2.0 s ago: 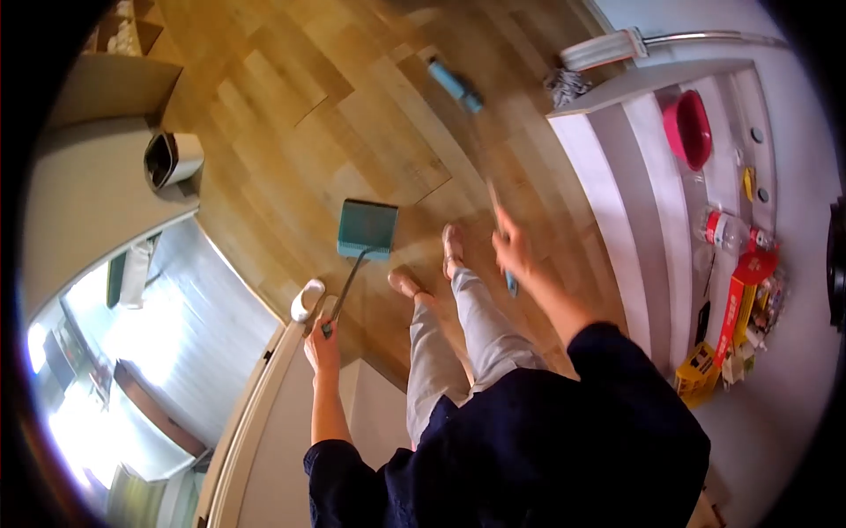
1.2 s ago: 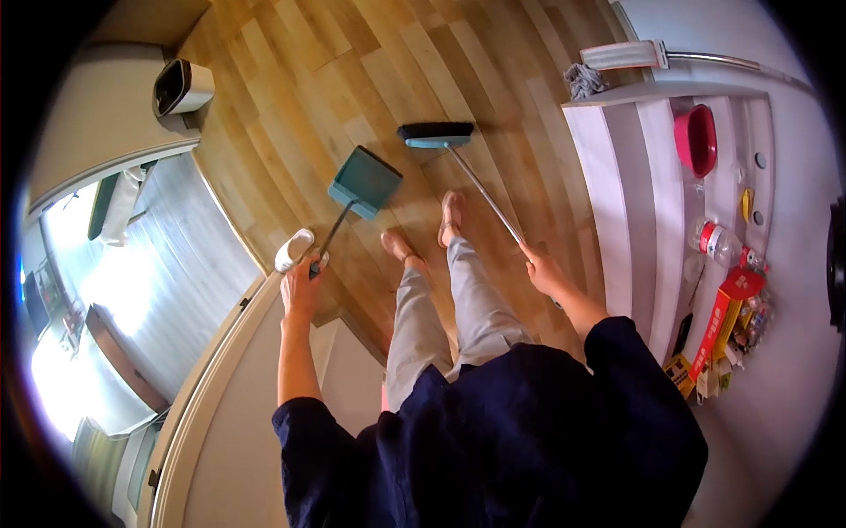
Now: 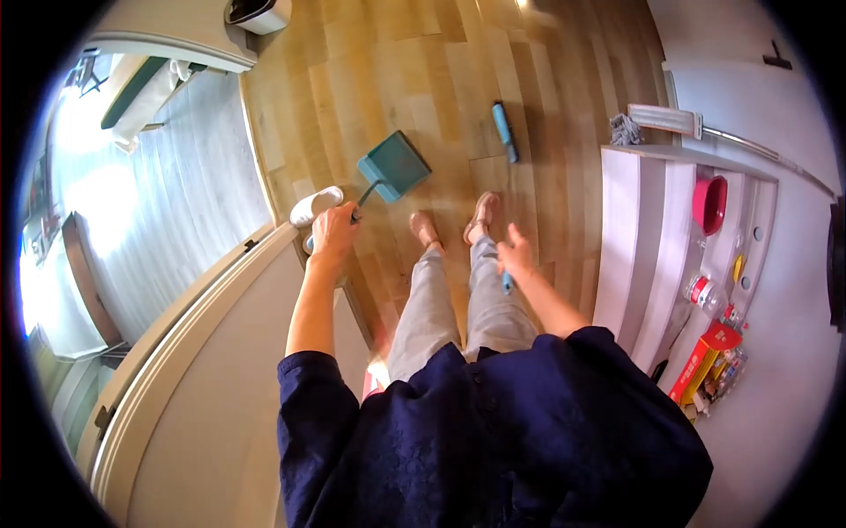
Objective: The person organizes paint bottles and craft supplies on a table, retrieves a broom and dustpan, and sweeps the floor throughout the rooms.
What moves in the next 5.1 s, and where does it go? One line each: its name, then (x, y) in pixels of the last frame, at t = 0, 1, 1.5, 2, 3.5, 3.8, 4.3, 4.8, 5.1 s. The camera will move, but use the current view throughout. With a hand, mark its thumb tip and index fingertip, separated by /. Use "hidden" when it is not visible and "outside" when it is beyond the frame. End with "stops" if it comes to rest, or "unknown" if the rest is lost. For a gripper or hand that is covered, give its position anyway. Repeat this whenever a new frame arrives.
teal broom with metal handle: (505, 132) (320, 8) (242, 166) (248, 220) (394, 111) (383, 22) (410, 197) (394, 155) (377, 232)
teal long-handled dustpan: (394, 166) (292, 158) (311, 211) (366, 248) (407, 190) (406, 189) (410, 217) (412, 239) (411, 248)
left hand: (359, 219)/(355, 212) (339, 269)/(334, 267) (390, 290)/(388, 291) (470, 304)/(468, 306) (456, 278)/(447, 277) (441, 276)/(431, 272) (437, 273)/(430, 273) (444, 293)/(438, 293) (447, 304)/(441, 303)
right hand: (498, 247)/(511, 226) (367, 61)/(369, 45) (350, 132)/(331, 129) (347, 161)/(325, 167) (560, 65)/(527, 65) (529, 69)/(507, 50) (567, 176)/(539, 168) (531, 186)/(505, 172) (570, 195)/(539, 177)

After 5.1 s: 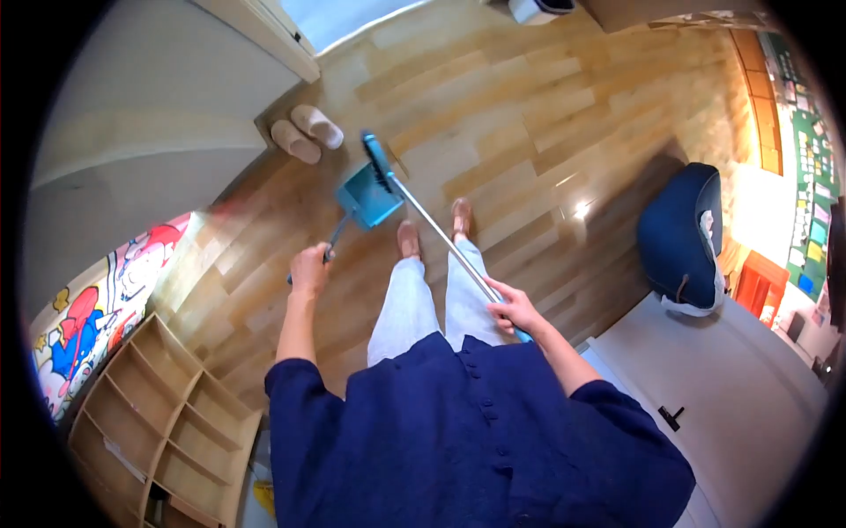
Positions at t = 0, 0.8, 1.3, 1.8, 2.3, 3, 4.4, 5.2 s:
teal broom with metal handle: (378, 161) (557, 119) outside outside outside outside hidden hidden
teal long-handled dustpan: (369, 198) outside outside outside outside outside outside hidden
left hand: (331, 256)/(328, 250) (331, 55)/(328, 57) outside outside outside unknown
right hand: (491, 308)/(487, 278) (544, 135)/(544, 138) outside outside outside outside unknown

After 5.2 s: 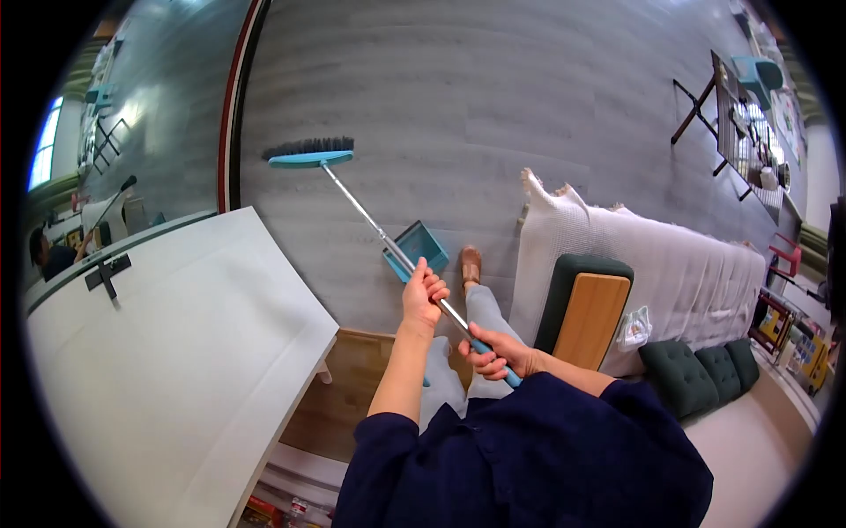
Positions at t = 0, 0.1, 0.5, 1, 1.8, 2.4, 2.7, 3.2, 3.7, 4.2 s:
teal broom with metal handle: (311, 154) (314, 148) (365, 172) (412, 124) (325, 193) (259, 185) (310, 42) (202, 131) (310, 10) (230, 27)
teal long-handled dustpan: (416, 251) (416, 251) (402, 252) (369, 250) (282, 320) (234, 210) (225, 161) (229, 139) (214, 110) (228, 52)
left hand: (422, 257)/(428, 271) (429, 267)/(428, 268) (422, 349)/(397, 340) (333, 376)/(338, 378) (311, 424)/(318, 421) (235, 335)/(243, 335) (208, 283)/(216, 284) (205, 237)/(211, 239) (183, 189)/(188, 193) (171, 117)/(175, 122)
right hand: (473, 322)/(465, 353) (477, 311)/(473, 335) (517, 277)/(530, 279) (525, 207)/(527, 195) (437, 188)/(429, 180) (342, 151)/(338, 151) (402, 50)/(398, 43) (261, 85)/(259, 89) (370, 11)/(375, 7) (293, 13)/(290, 12)

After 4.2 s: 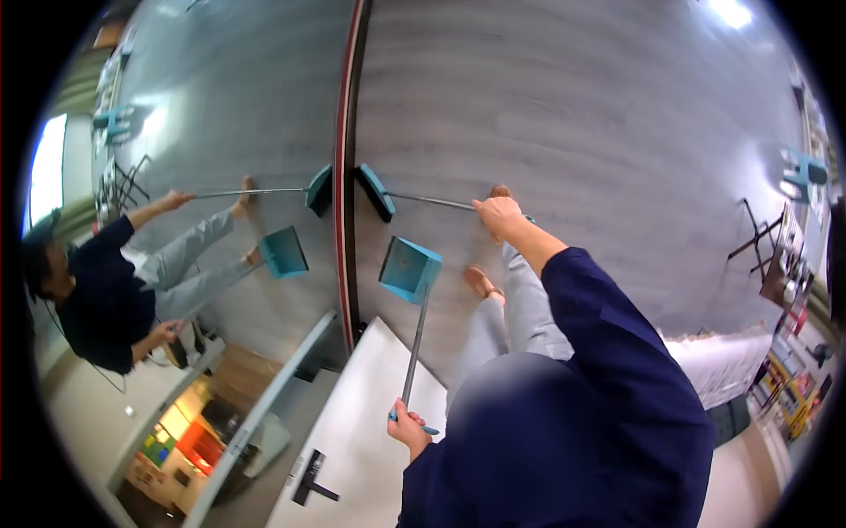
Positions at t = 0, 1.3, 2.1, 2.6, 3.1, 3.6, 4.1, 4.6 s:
teal broom with metal handle: (375, 193) (538, 31) outside outside outside outside outside outside
teal long-handled dustpan: (410, 269) (383, 66) outside outside outside outside outside outside
left hand: (398, 401)/(403, 401) (320, 176)/(326, 180) (334, 52)/(338, 59) outside outside outside outside outside
right hand: (497, 219)/(484, 204) (618, 132)/(620, 125) (576, 36)/(577, 35) outside outside outside outside outside

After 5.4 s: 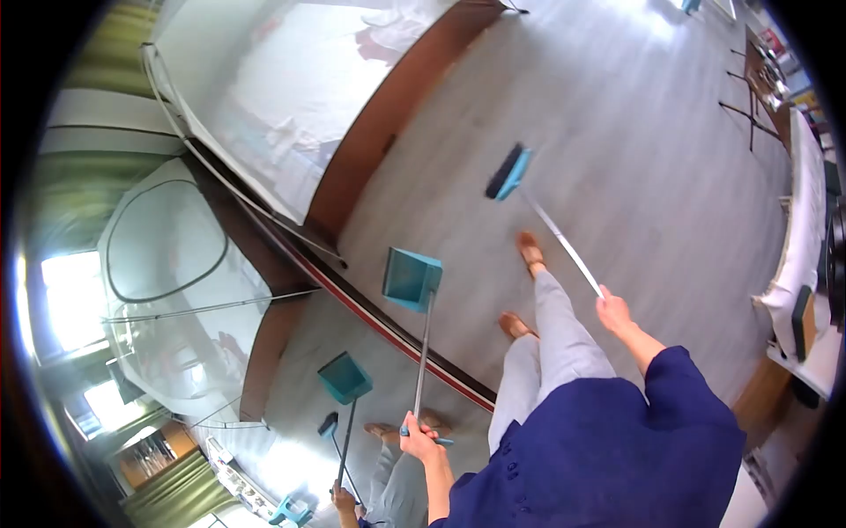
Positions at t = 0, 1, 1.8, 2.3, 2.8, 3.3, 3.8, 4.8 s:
teal broom with metal handle: (509, 173) (688, 194) (705, 258) (528, 219) (653, 220) (679, 195) (698, 124) (718, 323)
teal long-handled dustpan: (411, 279) (535, 231) (564, 237) (491, 239) (542, 241) (606, 225) (618, 232) (733, 291)
left hand: (409, 417)/(411, 413) (450, 366)/(450, 377) (454, 358)/(452, 372) (410, 366)/(410, 376) (434, 346)/(431, 355) (503, 343)/(501, 349) (535, 356)/(531, 361) (728, 298)/(721, 291)
right hand: (601, 298)/(599, 285) (718, 337)/(719, 322) (719, 392)/(720, 375) (606, 280)/(600, 270) (652, 368)/(658, 354) (671, 359)/(677, 343) (691, 241)/(692, 232) (661, 428)/(668, 417)

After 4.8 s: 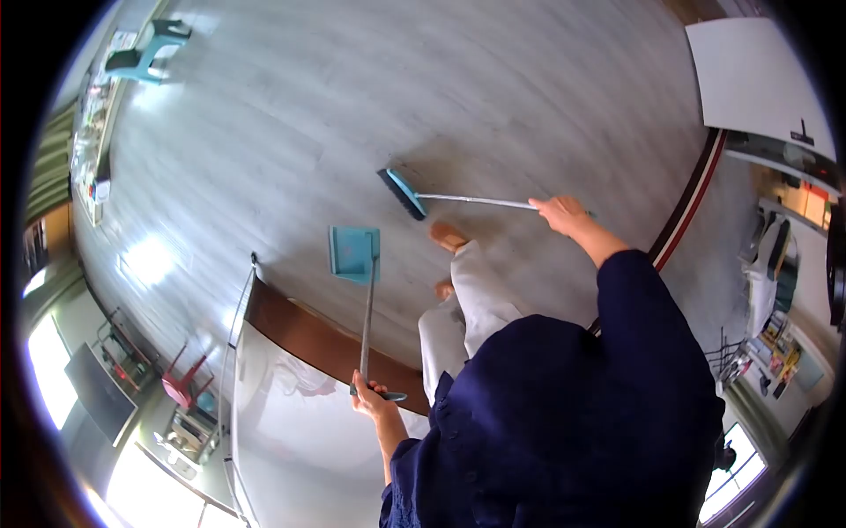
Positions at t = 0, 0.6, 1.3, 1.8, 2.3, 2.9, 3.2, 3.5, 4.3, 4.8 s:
teal broom with metal handle: (402, 194) (459, 110) (508, 135) (421, 56) (563, 101) (420, 75) (403, 52) (440, 55) (474, 69) (332, 67)
teal long-handled dustpan: (354, 253) (372, 147) (375, 88) (355, 82) (366, 77) (390, 77) (387, 82) (365, 97) (334, 117) (328, 117)
left hand: (354, 373)/(355, 372) (307, 248)/(306, 249) (312, 123)/(311, 123) (308, 123)/(308, 123) (312, 125)/(310, 121) (334, 128)/(333, 125) (333, 134)/(334, 130) (315, 141)/(314, 140) (288, 173)/(289, 172) (284, 183)/(283, 184)
right hand: (547, 214)/(534, 202) (582, 224)/(581, 202) (459, 172)/(460, 172) (379, 122)/(386, 116) (536, 146)/(536, 148) (453, 187)/(455, 167) (502, 178)/(498, 154) (455, 170)/(461, 149) (460, 161)/(472, 145) (418, 197)/(422, 173)

